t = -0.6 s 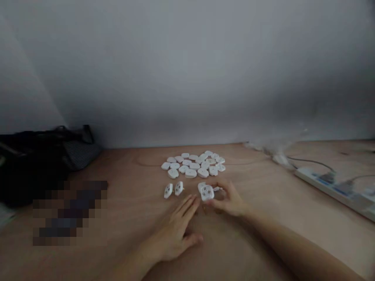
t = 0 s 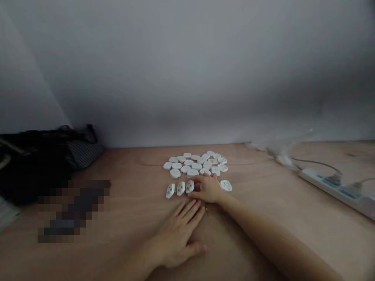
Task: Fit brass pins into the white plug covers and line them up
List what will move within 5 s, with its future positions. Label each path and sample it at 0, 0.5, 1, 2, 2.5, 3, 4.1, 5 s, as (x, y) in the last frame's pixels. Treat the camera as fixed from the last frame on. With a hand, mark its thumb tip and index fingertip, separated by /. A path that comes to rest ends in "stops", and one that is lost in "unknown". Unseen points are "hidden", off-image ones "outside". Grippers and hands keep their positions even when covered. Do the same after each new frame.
white plug cover: (206, 189) (206, 190) (211, 208) (205, 210) (203, 213) (210, 207) (209, 212) (203, 216)
left hand: (206, 252)/(206, 209) (193, 213)/(197, 204) (192, 209)/(197, 208) (198, 207)/(199, 203) (197, 208)/(200, 209) (194, 204)/(197, 205) (195, 203)/(201, 200) (203, 212)/(203, 202)
right hand: (191, 195)/(191, 179) (208, 199)/(203, 185) (210, 218)/(209, 199) (203, 224)/(203, 205) (200, 227)/(203, 208) (207, 220)/(209, 202) (206, 227)/(205, 205) (201, 231)/(203, 206)

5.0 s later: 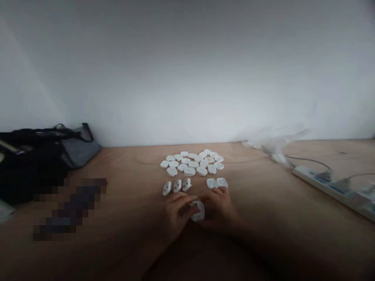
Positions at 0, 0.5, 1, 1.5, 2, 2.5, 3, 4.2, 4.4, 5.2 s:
left hand: (198, 207)/(198, 198) (200, 227)/(200, 202) (199, 226)/(198, 204) (199, 225)/(198, 203) (201, 225)/(198, 204) (202, 224)/(198, 204) (201, 223)/(198, 204) (201, 222)/(198, 205) (202, 222)/(198, 205) (203, 221)/(200, 199)
right hand: (197, 226)/(199, 202) (199, 236)/(198, 192) (216, 213)/(215, 212) (208, 201)/(207, 203) (205, 209)/(203, 211) (206, 213)/(201, 214) (208, 210)/(202, 211) (208, 211)/(202, 216) (208, 211)/(202, 215) (204, 228)/(200, 203)

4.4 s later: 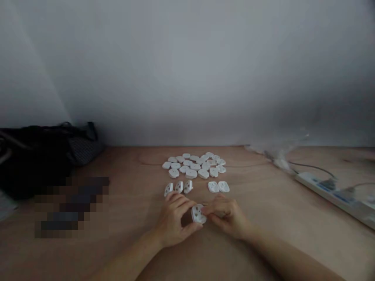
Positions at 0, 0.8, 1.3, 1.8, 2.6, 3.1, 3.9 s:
white plug cover: (199, 214) (202, 211) (202, 184) (198, 184) stops
white plug cover: (213, 187) (213, 187) (213, 187) (214, 184) (206, 206) (206, 207) (201, 209)
left hand: (203, 225)/(200, 208) (204, 224)/(202, 202) (196, 219)/(203, 207) (195, 216)/(203, 215) (191, 208)/(194, 211) (191, 204)/(193, 210) (196, 206)/(196, 208)
right hand: (209, 214)/(203, 218) (205, 231)/(202, 206) (203, 191)/(201, 180) (210, 189)/(207, 179) (204, 222)/(203, 202) (206, 222)/(203, 201) (199, 224)/(199, 205)

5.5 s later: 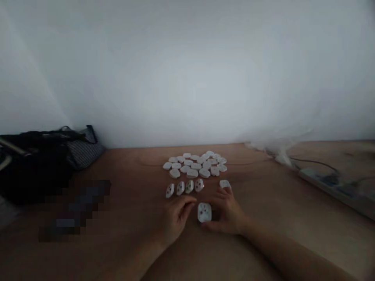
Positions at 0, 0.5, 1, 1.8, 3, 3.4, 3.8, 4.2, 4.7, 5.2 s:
white plug cover: (204, 212) (203, 215) (203, 218) (203, 219) (197, 214) (197, 213) (197, 213) (198, 212) (199, 213) (202, 214)
left hand: (193, 205)/(197, 202) (197, 210)/(205, 208) (195, 214)/(206, 212) (197, 214)/(207, 210) (199, 227)/(198, 205) (200, 227)/(199, 206) (200, 225)/(199, 206) (201, 225)/(199, 205) (204, 225)/(200, 205) (206, 230)/(202, 205)
right hand: (204, 228)/(201, 206) (202, 231)/(200, 207) (205, 236)/(198, 209) (206, 236)/(201, 203) (213, 205)/(211, 206) (214, 201)/(208, 203) (209, 207)/(207, 208) (206, 209)/(206, 210) (204, 213)/(202, 213) (205, 236)/(200, 207)

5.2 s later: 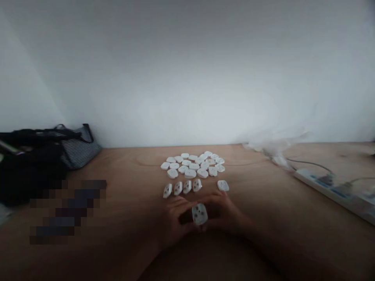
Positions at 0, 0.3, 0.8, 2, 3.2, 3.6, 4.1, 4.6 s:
white plug cover: (200, 214) (206, 198) (206, 184) stops
white plug cover: (223, 186) (223, 186) hidden hidden (202, 206) (201, 208) (202, 210) (200, 212)
left hand: (203, 230)/(200, 205) (200, 229)/(196, 202) (198, 221)/(201, 210) (196, 213)/(199, 214) (194, 209)/(198, 209) (196, 211)/(198, 208) (201, 230)/(198, 196) (203, 227)/(201, 202)
right hand: (202, 236)/(198, 207) (207, 207)/(205, 191) (208, 190)/(208, 175) (209, 187)/(207, 181) (204, 216)/(200, 198) (201, 221)/(199, 201) (202, 232)/(202, 198) (201, 233)/(198, 203)

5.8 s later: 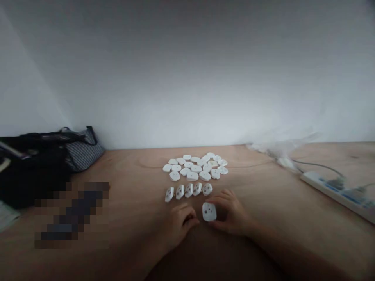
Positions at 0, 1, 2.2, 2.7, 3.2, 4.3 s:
white plug cover: (209, 212) (205, 210) (201, 217) (201, 216) (199, 212) (199, 215)
left hand: (197, 219)/(196, 223) (191, 206)/(192, 209) (201, 210)/(200, 210) (204, 234)/(204, 205) (202, 226)/(200, 201) (205, 231)/(203, 206)
right hand: (211, 224)/(206, 205) (208, 222)/(203, 203) (204, 230)/(200, 199) (204, 235)/(202, 195) (211, 209)/(209, 212) (211, 221)/(201, 219)

